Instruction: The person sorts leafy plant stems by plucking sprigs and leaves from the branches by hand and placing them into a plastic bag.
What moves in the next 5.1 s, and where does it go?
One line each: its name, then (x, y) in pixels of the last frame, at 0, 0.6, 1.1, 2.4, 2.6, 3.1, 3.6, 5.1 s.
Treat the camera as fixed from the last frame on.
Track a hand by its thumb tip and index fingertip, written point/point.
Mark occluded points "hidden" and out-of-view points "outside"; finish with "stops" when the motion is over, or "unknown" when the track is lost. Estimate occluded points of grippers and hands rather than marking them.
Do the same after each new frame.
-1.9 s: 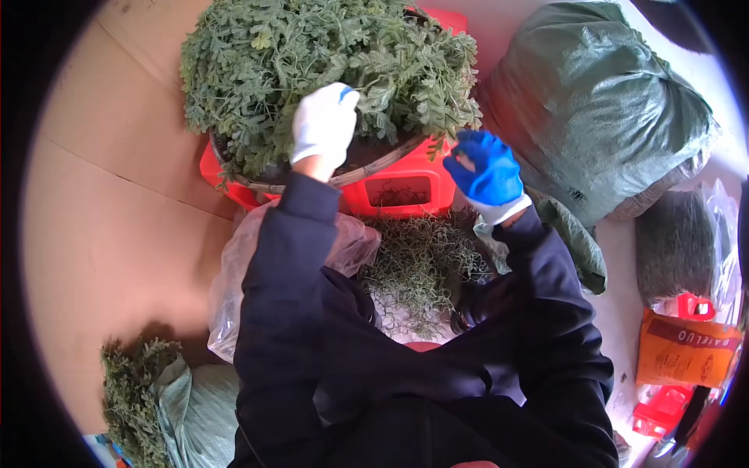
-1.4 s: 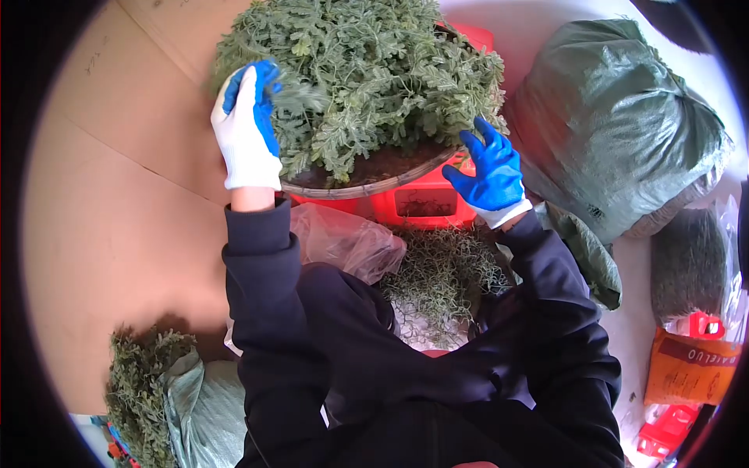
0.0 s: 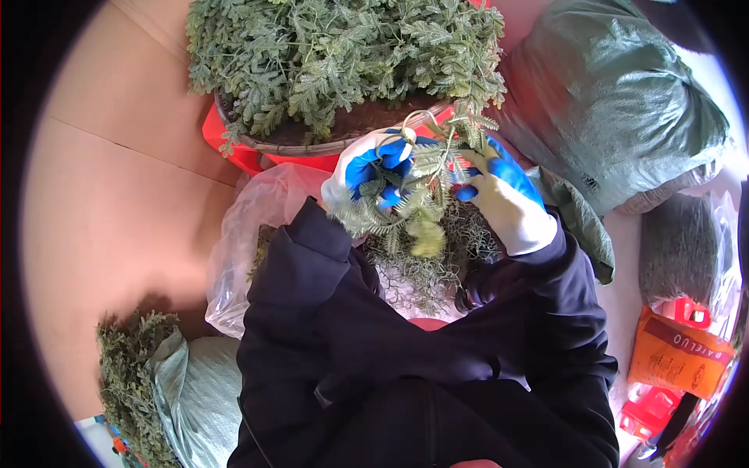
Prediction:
leafy green sprig: (424, 187) (429, 184) (419, 192) (433, 197) (445, 198) (447, 196) (447, 191) hidden
left hand: (389, 139)/(408, 142) (389, 132)/(385, 162) (393, 129)/(400, 159) (426, 167)/(429, 184) (435, 180)/(433, 192) (438, 168)/(435, 180) (422, 161)/(445, 164) (279, 102)/(284, 104)
right hand: (484, 168)/(472, 142) (530, 149)/(520, 151) (531, 146)/(527, 133) (482, 197)/(463, 128) (476, 177)/(460, 134) (455, 194)/(453, 134) (443, 213)/(439, 144) (527, 191)/(532, 184)

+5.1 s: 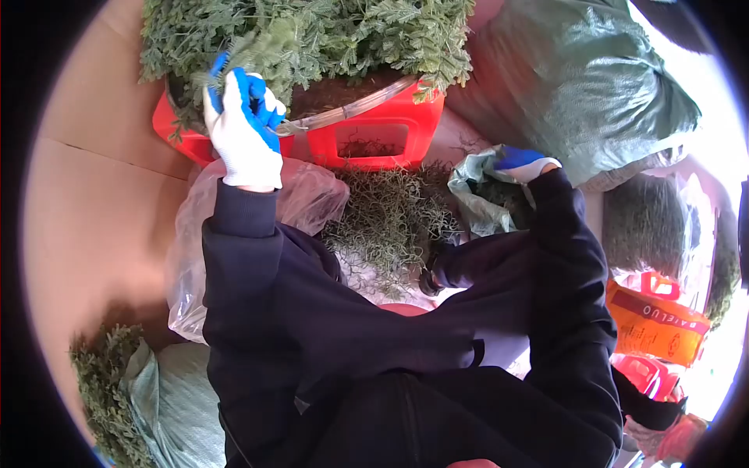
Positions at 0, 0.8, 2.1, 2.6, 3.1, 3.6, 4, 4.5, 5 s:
leafy green sprig: (263, 56) (433, 140) (284, 143) hidden hidden hidden hidden hidden hidden
leafy green sprig: hidden hidden hidden hidden hidden hidden hidden (312, 7) (278, 30)
left hand: (232, 76)/(238, 78) (422, 165)/(413, 120) (285, 166)/(300, 160) (212, 253)/(192, 227) (304, 105)/(298, 88) (419, 29)/(411, 5) (409, 25)/outside outside (180, 40)/(178, 39)
right hand: (494, 169)/(498, 162) (445, 169)/(414, 167) (512, 193)/(502, 213) (439, 236)/(433, 209) (440, 245)/(433, 237) (440, 232)/(438, 224) (434, 166)/(433, 149) (443, 109)/(451, 83) (428, 112)/(438, 75)

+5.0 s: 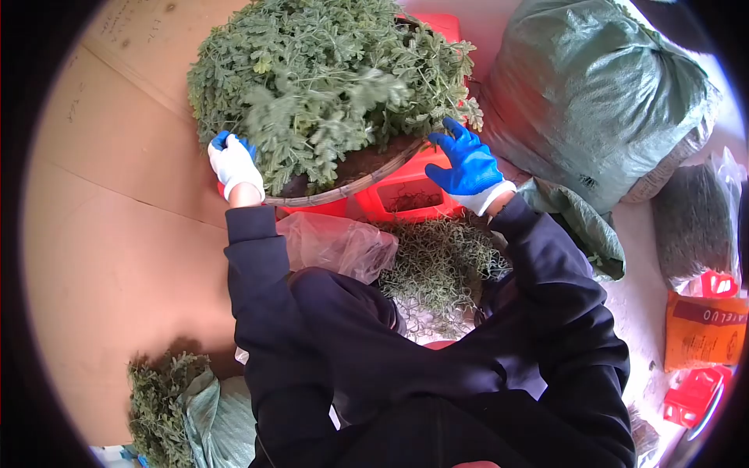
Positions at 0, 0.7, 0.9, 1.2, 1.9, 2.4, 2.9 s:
leafy green sprig: (307, 117) (340, 104) (346, 92) (302, 30) (389, 142) (398, 207) (415, 215)
left hand: (231, 132)/(229, 131) (325, 125)/(313, 117) (294, 70)/(293, 68) (265, 43)/(266, 48) (386, 148)/(399, 127) (410, 184)/(429, 181) (428, 191)/(439, 239)
right hand: (432, 168)/(436, 135) (435, 170)/(438, 139) (434, 168)/(436, 138) (434, 171)/(435, 141) (515, 126)/(458, 130) (470, 176)/(450, 194) (471, 166)/(446, 151)

